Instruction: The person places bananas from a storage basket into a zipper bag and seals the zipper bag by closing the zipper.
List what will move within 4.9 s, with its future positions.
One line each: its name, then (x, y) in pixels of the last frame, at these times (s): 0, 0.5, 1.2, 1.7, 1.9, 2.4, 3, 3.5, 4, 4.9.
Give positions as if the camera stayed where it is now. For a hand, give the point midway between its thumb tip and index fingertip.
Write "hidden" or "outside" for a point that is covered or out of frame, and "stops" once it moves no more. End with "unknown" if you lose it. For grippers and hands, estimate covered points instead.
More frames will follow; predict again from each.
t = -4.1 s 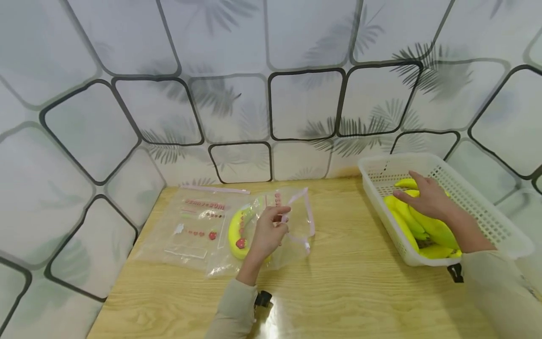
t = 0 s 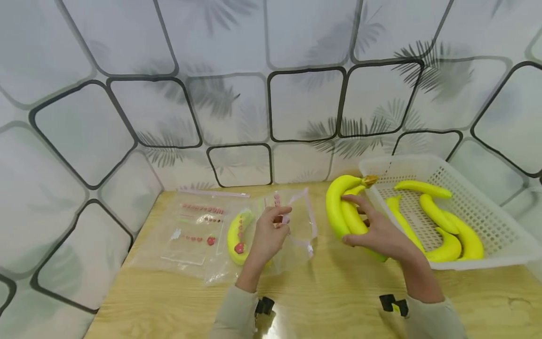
bunch of yellow bananas: (347, 213) (329, 237) (322, 247) (321, 241) (320, 239) (319, 238) (317, 240) (317, 238) (314, 233) (309, 230)
right hand: (342, 216) (332, 240) (329, 254) (329, 245) (329, 243) (330, 250) (332, 251) (327, 247) (326, 241) (320, 245)

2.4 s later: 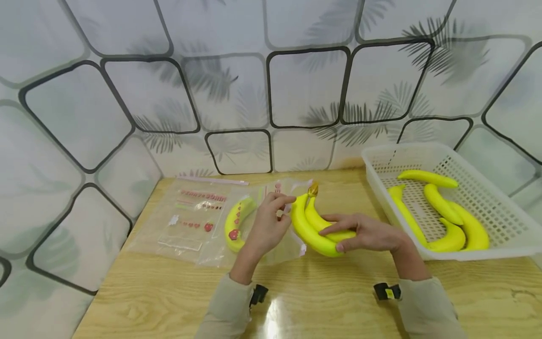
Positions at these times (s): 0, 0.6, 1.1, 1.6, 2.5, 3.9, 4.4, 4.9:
clear zipper bag with pink zip: (259, 221) (259, 221) (261, 221) (261, 219) (262, 218) (269, 218) stops
bunch of yellow bananas: (318, 228) (316, 230) (315, 228) (313, 222) (307, 220) (296, 218) (292, 222) (289, 222)
single yellow banana: (234, 224) (234, 224) (234, 224) (234, 224) (234, 224) (234, 224) (234, 224) (243, 216)
left hand: (291, 208) (292, 208) (293, 207) (291, 206) (289, 202) (287, 197) (287, 198) (285, 193)
right hand: (328, 240) (331, 241) (325, 237) (325, 231) (318, 235) (307, 229) (307, 221) (308, 213)

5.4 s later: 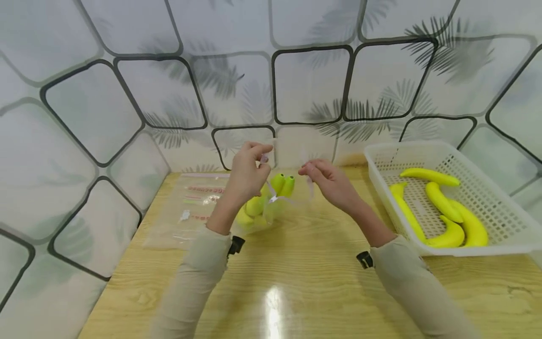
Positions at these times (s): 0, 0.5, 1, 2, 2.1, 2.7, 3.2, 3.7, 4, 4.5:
clear zipper bag with pink zip: (271, 190) (253, 179) (253, 179) (289, 197) (290, 197) (285, 203) (287, 210) (286, 210) (285, 209) (285, 206)
bunch of yellow bananas: (273, 193) (257, 183) (254, 187) (285, 210) (286, 210) (274, 205) (271, 208) stops
single yellow banana: (407, 211) (407, 211) (407, 211) (407, 211) (407, 211) (407, 211) (407, 211) (409, 208) (412, 207) (414, 195)
single yellow banana: (246, 213) (241, 205) (239, 205) (262, 221) (264, 222) (250, 208) stops
left hand: (268, 156) (241, 139) (241, 145) (285, 166) (288, 172) (310, 187) (317, 200) (312, 201) (308, 197) (303, 192)
right hand: (302, 170) (272, 142) (283, 147) (355, 164) (369, 163) (415, 187) (412, 196) (404, 205) (408, 197) (410, 182)

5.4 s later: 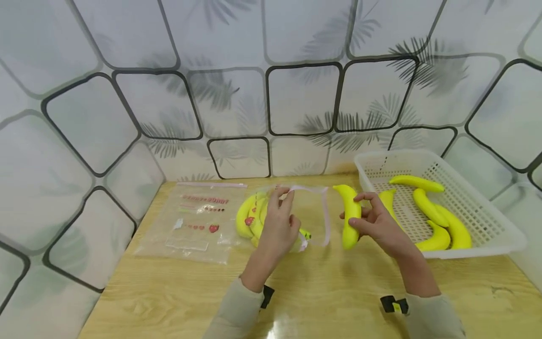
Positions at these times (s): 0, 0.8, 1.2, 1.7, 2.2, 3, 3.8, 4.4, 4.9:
single yellow banana: (351, 216) (336, 237) (331, 234) (328, 230) (322, 230) (315, 231) (311, 227) stops
right hand: (353, 210) (331, 229) (328, 223) (326, 222) (325, 224) (326, 229) stops

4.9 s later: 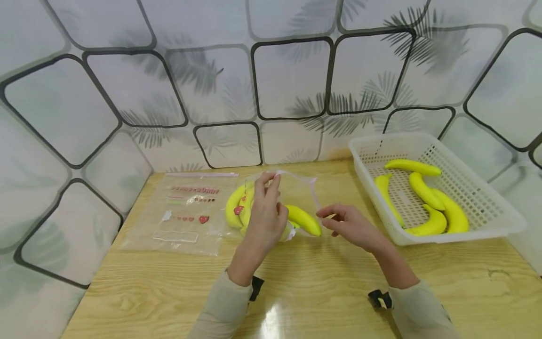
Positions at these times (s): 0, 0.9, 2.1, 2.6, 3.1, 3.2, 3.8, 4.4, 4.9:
clear zipper bag with pink zip: (272, 204) (276, 192) (282, 192) (288, 192) (292, 192) (292, 191) stops
bunch of yellow bananas: (251, 209) (266, 211) (283, 211) (287, 215) (291, 212) (292, 212) stops
single yellow banana: (301, 218) (287, 198) (296, 196) (304, 198) (305, 194) (306, 193) (308, 190) (310, 200) (306, 199)
single yellow banana: (233, 206) (256, 221) hidden hidden hidden hidden hidden hidden hidden
left hand: (279, 188) (255, 165) (253, 151) (258, 154) (262, 157) (264, 159) (271, 150) (267, 143) (272, 172)
right hand: (319, 217) (305, 193) (311, 147) (315, 144) (320, 138) (321, 137) (322, 131) (324, 142) (323, 152)

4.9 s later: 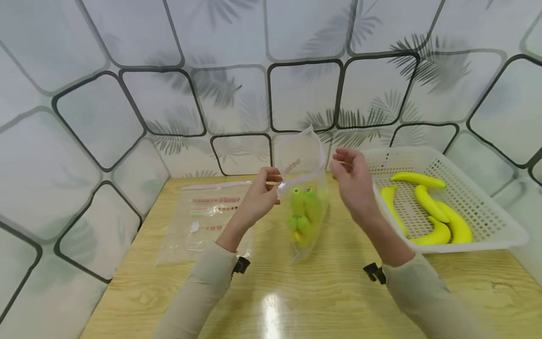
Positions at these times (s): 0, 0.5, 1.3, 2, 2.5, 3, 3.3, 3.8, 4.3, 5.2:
clear zipper bag with pink zip: (303, 194) (305, 190) (305, 201) (306, 202) (300, 200) (307, 201) (307, 201) (309, 205) (305, 206) (311, 204)
bunch of yellow bananas: (302, 213) (304, 212) (319, 222) (316, 216) (311, 210) (318, 213) (317, 212) (319, 215) (317, 215) (324, 213)
left hand: (282, 178) (289, 183) (270, 178) (259, 181) (247, 175) (253, 175) (253, 175) (257, 176) (250, 174) (315, 174)
right hand: (330, 161) (293, 214) (329, 214) (349, 197) (358, 182) (366, 180) (364, 178) (369, 173) (373, 173) (368, 175)

